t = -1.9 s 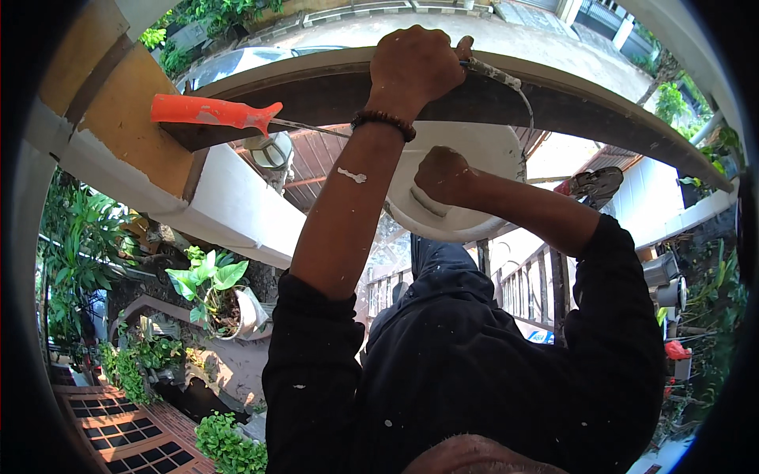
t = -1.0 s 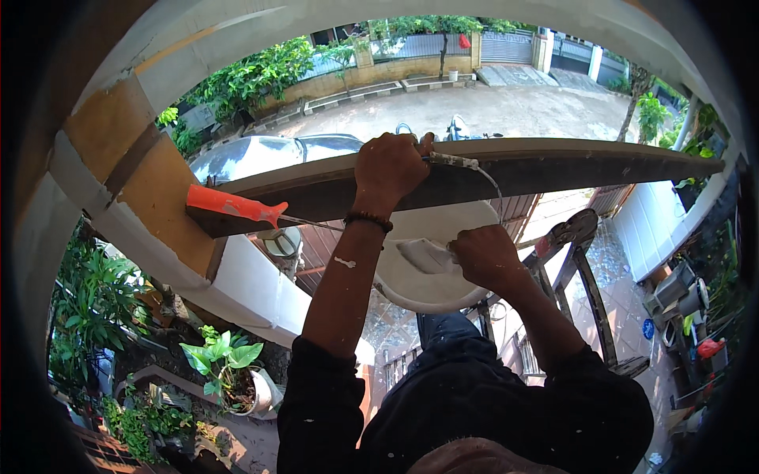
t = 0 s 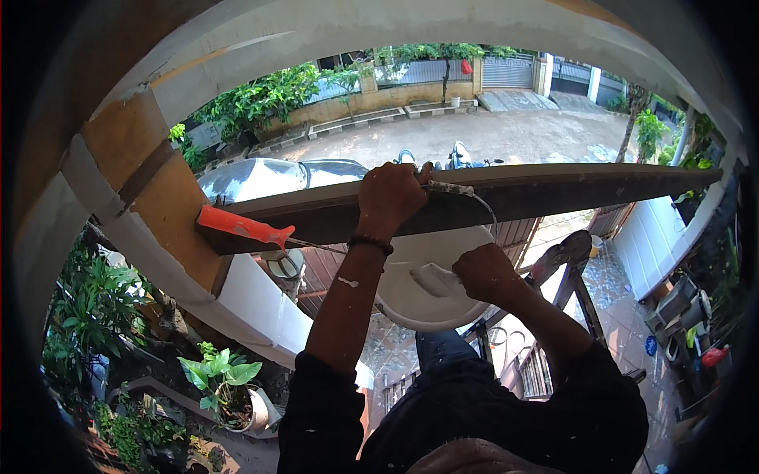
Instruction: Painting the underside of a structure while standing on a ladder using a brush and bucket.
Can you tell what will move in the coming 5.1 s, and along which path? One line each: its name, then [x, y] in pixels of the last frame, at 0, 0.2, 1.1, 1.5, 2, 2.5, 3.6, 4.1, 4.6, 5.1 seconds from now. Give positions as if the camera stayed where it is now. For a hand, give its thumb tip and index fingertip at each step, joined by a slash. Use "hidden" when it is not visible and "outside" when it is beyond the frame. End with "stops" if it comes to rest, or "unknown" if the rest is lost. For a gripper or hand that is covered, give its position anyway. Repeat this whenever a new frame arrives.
wide paintbrush: [441, 281] [450, 278] [470, 16] [553, 39] [379, 19] [511, 25] [533, 19] [437, 15] [473, 20] [576, 63]
right hand: [468, 280]/[469, 277] [484, 278]/[484, 269] [491, 37]/[478, 53] [548, 66]/[531, 67] [378, 46]/[359, 54] [508, 55]/[489, 55] [542, 57]/[521, 53] [436, 49]/[409, 48] [484, 54]/[466, 53] [577, 97]/[557, 80]

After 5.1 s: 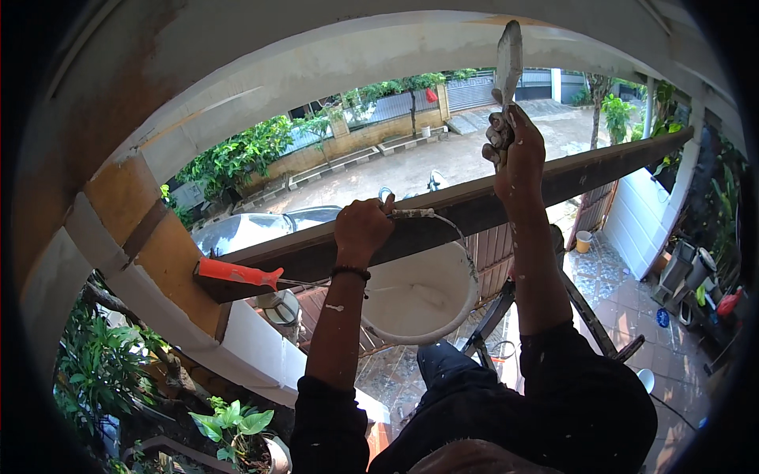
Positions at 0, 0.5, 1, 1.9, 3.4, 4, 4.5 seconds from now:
wide paintbrush: [508, 73] [458, 47] [540, 56] [541, 46] [542, 47] [558, 50] [513, 44]
left hand: [391, 200]/[377, 215] [389, 201]/[375, 215] [389, 201]/[375, 215] [385, 203]/[371, 216] stops
right hand: [513, 105]/[495, 94] [453, 66]/[439, 55] [527, 71]/[518, 58] [529, 65]/[516, 55] [530, 66]/[515, 62] [561, 78]/[552, 82] [502, 70]/[487, 79]

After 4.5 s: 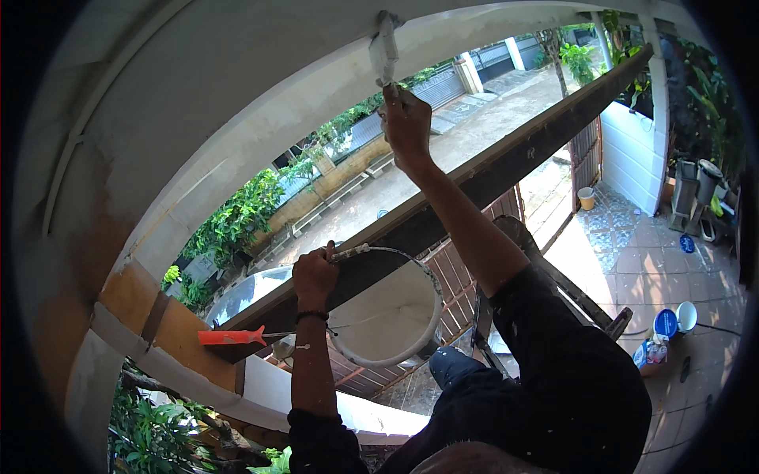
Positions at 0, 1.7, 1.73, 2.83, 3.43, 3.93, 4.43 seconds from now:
wide paintbrush: [384, 57] [372, 240] [377, 249] [397, 287] [336, 234] [80, 268] [94, 252]
left hand: [330, 245]/[326, 261] [340, 242]/[337, 258] [341, 240]/[338, 257] [341, 238]/[339, 255] [343, 239]/[342, 253] stops
right hand: [383, 88]/[374, 103] [396, 219]/[386, 205] [406, 225]/[395, 212] [414, 254]/[406, 247] [316, 180]/[327, 177] [44, 223]/[48, 215] [55, 225]/[52, 208]

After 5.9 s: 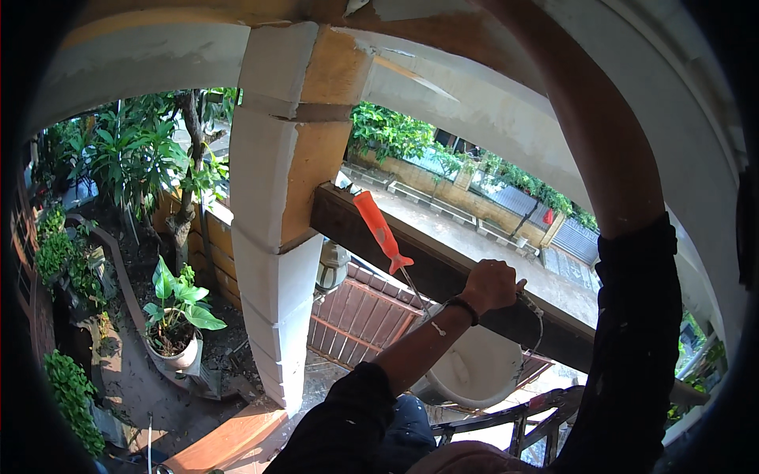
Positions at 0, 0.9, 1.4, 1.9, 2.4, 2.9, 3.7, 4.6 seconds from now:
wide paintbrush: [357, 5] [451, 16] [448, 21] [512, 31] [537, 50] [558, 70] [519, 29] outside
right hand: outside outside [506, 6]/outside [560, 37]/[564, 27] outside [610, 19]/[614, 31] outside/[576, 0] outside

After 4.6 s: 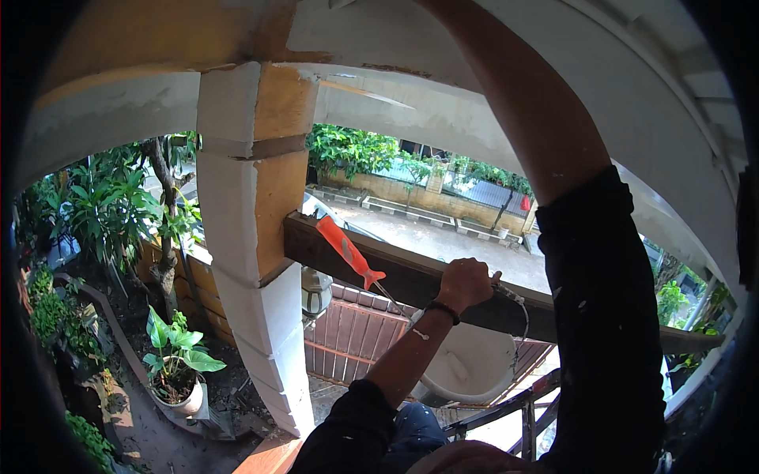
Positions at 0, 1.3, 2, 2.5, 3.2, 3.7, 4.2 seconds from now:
wide paintbrush: [340, 4] hidden hidden outside [274, 27] [289, 20] [278, 23]
left hand: [498, 276]/[478, 279] [511, 279]/[496, 280] [512, 277]/[495, 278] [509, 277]/[494, 276] stops

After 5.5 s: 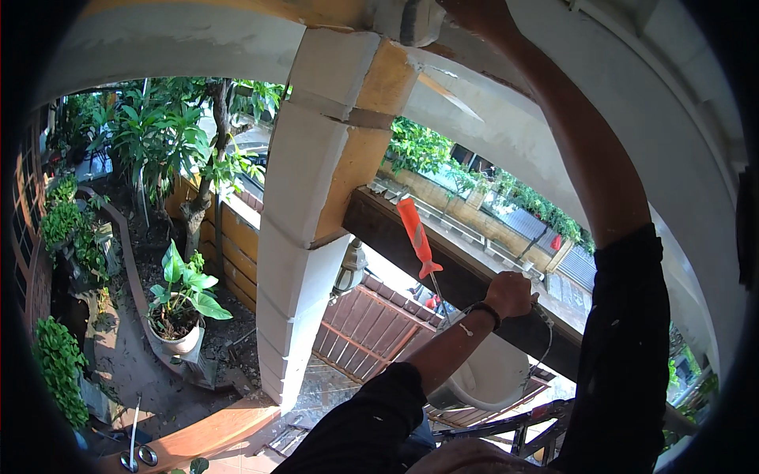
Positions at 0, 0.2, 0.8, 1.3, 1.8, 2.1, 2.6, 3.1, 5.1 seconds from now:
wide paintbrush: [425, 20] [484, 40] [425, 8] outside [463, 33] [404, 31] [432, 26] [564, 108] [636, 200]
right hand: outside/[451, 2] [493, 9]/[512, 14] outside outside [468, 1]/outside [420, 13]/outside [444, 16]/[457, 4] [581, 110]/[594, 104] [618, 227]/[629, 220]

